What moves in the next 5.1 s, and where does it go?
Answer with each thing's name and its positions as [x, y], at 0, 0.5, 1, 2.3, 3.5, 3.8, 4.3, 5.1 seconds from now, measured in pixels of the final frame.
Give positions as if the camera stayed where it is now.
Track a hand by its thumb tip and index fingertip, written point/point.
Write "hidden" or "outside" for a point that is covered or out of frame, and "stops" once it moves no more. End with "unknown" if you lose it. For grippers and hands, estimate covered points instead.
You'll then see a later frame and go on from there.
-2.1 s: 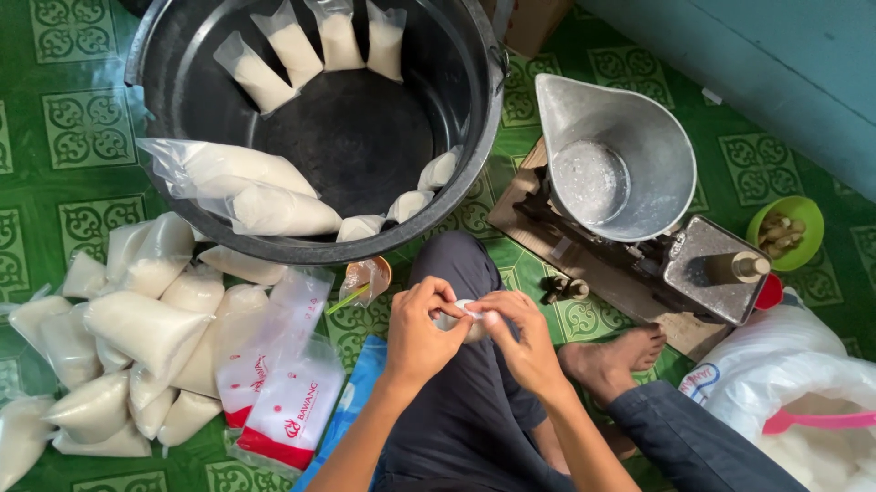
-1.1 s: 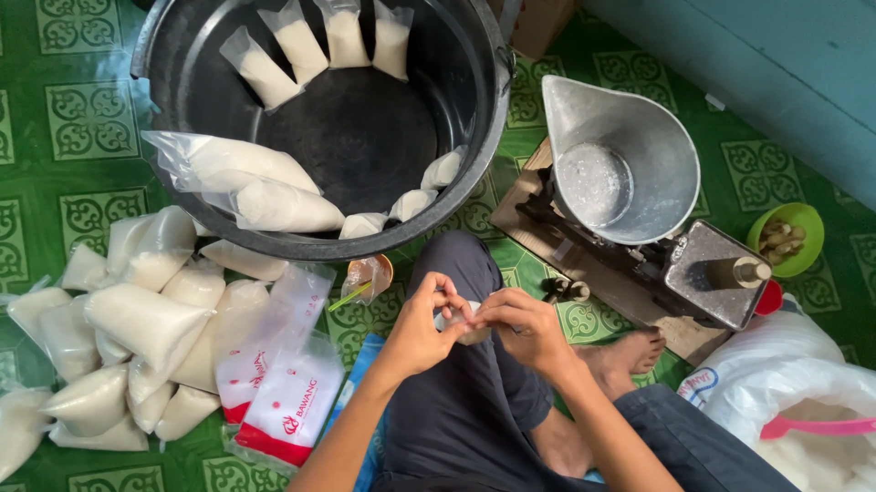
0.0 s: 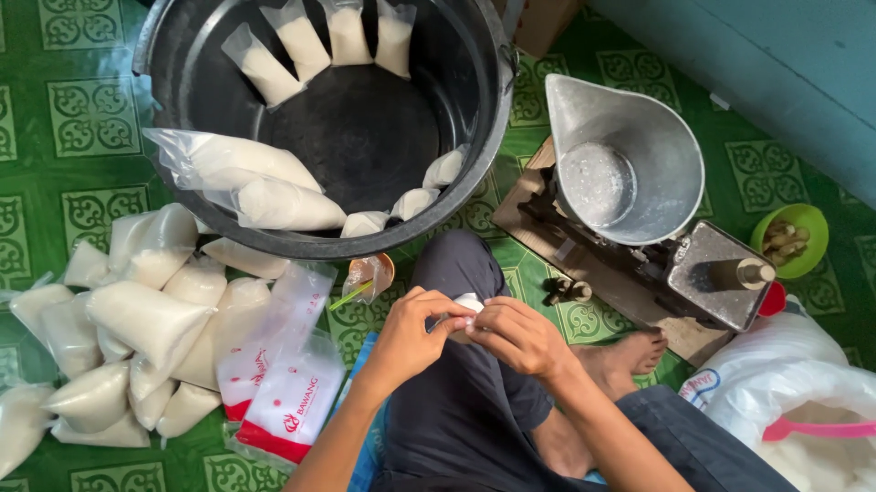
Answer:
small clear plastic bag of sugar: [465, 314] [469, 315] [463, 308] [460, 303] [457, 288] stops
left hand: [467, 323]/[471, 318] [461, 304]/[456, 313] [473, 312]/[465, 282] [463, 286]/[450, 305] [460, 280]/[459, 271] [467, 282]/[461, 278] [464, 274]/[466, 285] [452, 268]/[456, 285]
right hand: [472, 332]/[474, 331] [483, 311]/[486, 318] [486, 312]/[486, 313] [468, 304]/[469, 311] [462, 303]/[467, 288] [467, 293]/[468, 282] [477, 275]/[469, 286] [482, 271]/[481, 284]

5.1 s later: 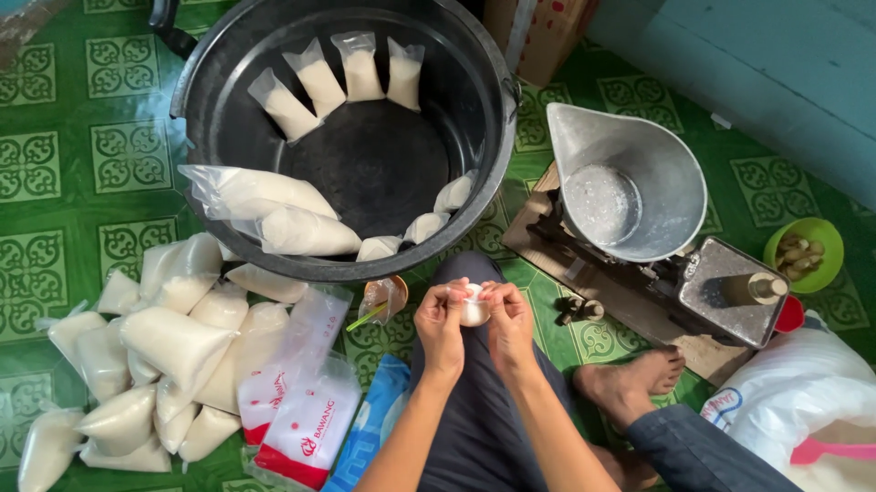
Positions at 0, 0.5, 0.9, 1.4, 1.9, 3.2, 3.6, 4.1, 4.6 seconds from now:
left hand: [461, 288]/[465, 304] [479, 294]/[475, 299] [483, 295]/[467, 295] [473, 294]/[471, 290] [475, 293]/[473, 292] [478, 298]/[467, 278] [479, 299]/[466, 282] [477, 299]/[474, 286] [481, 298]/[484, 299]
right hand: [491, 291]/[489, 304] [477, 288]/[482, 279] [477, 289]/[477, 288] [474, 296]/[479, 281] [477, 291]/[477, 284] [494, 288]/[483, 296] [483, 299]/[484, 298] [478, 302]/[487, 304] [474, 298]/[486, 309]

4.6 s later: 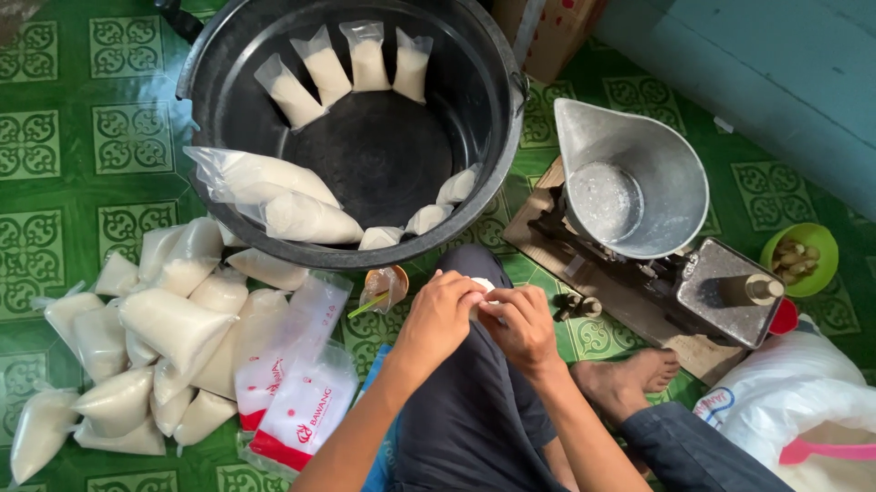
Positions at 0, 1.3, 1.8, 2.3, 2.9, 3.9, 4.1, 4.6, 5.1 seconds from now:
small clear plastic bag of sugar: [479, 292] [477, 295] [474, 293] [476, 298] [479, 300] [508, 347] [483, 362] [361, 394] [232, 425]
left hand: [481, 295]/[484, 296] [468, 288]/[465, 292] [478, 285]/[476, 282] [480, 280]/[464, 290] [451, 284]/[459, 276] outside outside outside outside
right hand: [475, 295]/[486, 306] [484, 298]/[482, 306] [480, 301]/[486, 298] [484, 294]/[481, 300] [456, 316]/[486, 275] [527, 313]/[492, 311] [502, 325]/[462, 328] [379, 355]/[328, 358] [235, 441]/[228, 375]

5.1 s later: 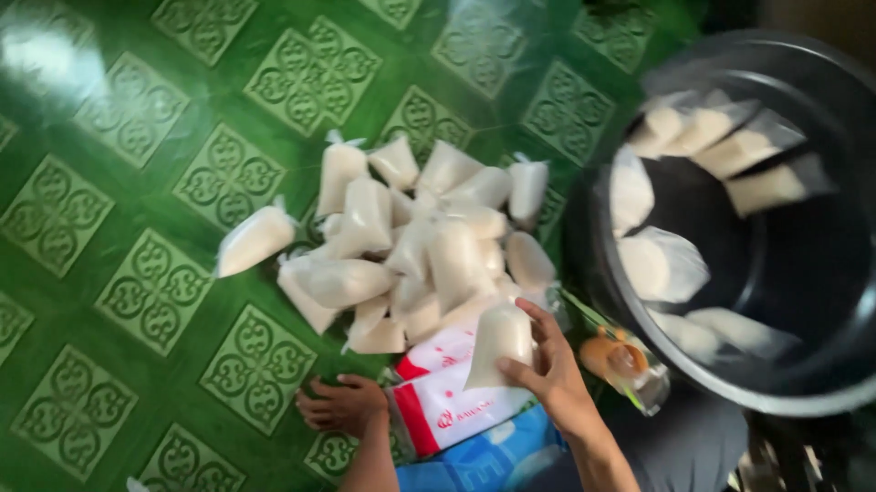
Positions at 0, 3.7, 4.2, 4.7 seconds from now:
small clear plastic bag of sugar: [736, 332] [793, 262] outside outside
right hand: [505, 366]/[515, 304] [836, 272]/[833, 270] outside outside

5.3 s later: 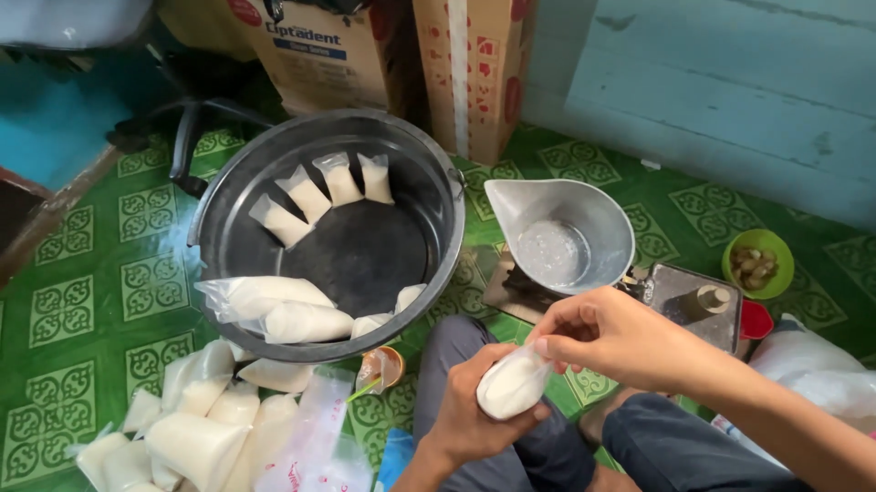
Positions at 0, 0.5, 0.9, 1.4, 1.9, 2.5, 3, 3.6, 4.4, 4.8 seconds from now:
small clear plastic bag of sugar: [513, 383] [515, 375] [513, 374] [503, 371] [505, 368] [477, 354] [511, 378] [512, 377] [532, 409] [548, 430]
left hand: [544, 412]/[526, 353] [547, 402]/[532, 354] [545, 403]/[533, 351] [536, 403]/[525, 347] [531, 401]/[520, 348] [510, 383]/[497, 336] [538, 410]/[535, 351] [540, 393]/[532, 359] [570, 428]/[562, 404] [576, 460]/[570, 416]
right hand: [545, 349]/[536, 363] [550, 330]/[541, 325] [527, 407]/[511, 380] [520, 395]/[513, 382] [528, 395]/[525, 383] [591, 376]/[571, 318] [554, 352]/[545, 347] [556, 338]/[538, 327] [515, 363]/[556, 368] [524, 378]/[576, 382]

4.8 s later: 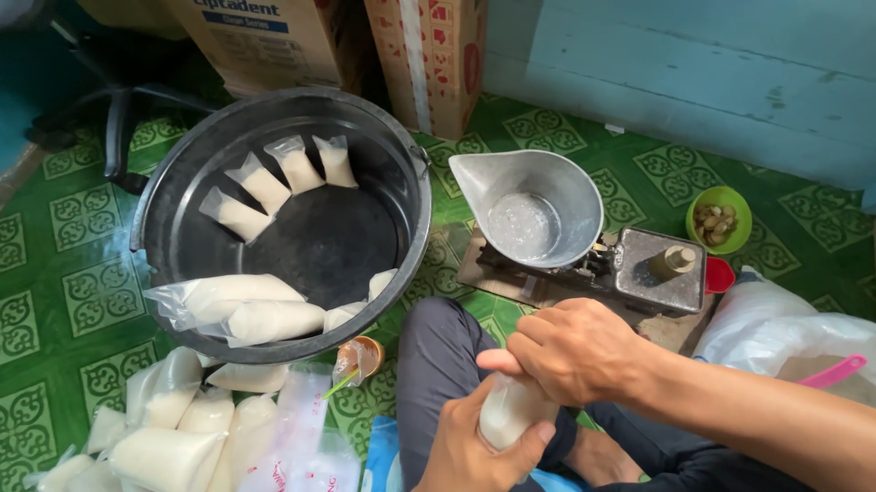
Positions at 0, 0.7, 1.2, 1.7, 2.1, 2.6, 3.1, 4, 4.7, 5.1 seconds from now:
small clear plastic bag of sugar: [513, 411] [507, 437] [463, 349] [509, 334] [487, 392] [469, 390] [481, 392] [495, 403] [501, 430] [487, 422]
left hand: [542, 438]/[535, 395] [527, 471]/[527, 415] [495, 373]/[470, 328] [506, 402]/[453, 308] [519, 449]/[506, 367] [503, 411]/[497, 360] [508, 402]/[508, 369] [533, 416]/[530, 401] [528, 444]/[519, 428] [526, 447]/[510, 418]
right hand: [486, 363]/[537, 361] [497, 382]/[550, 380] [532, 315]/[487, 300] [509, 347]/[473, 343] [507, 374]/[482, 369] [520, 372]/[493, 337] [519, 367]/[522, 359] [491, 368]/[523, 363] [484, 399]/[533, 380] [484, 396]/[524, 384]

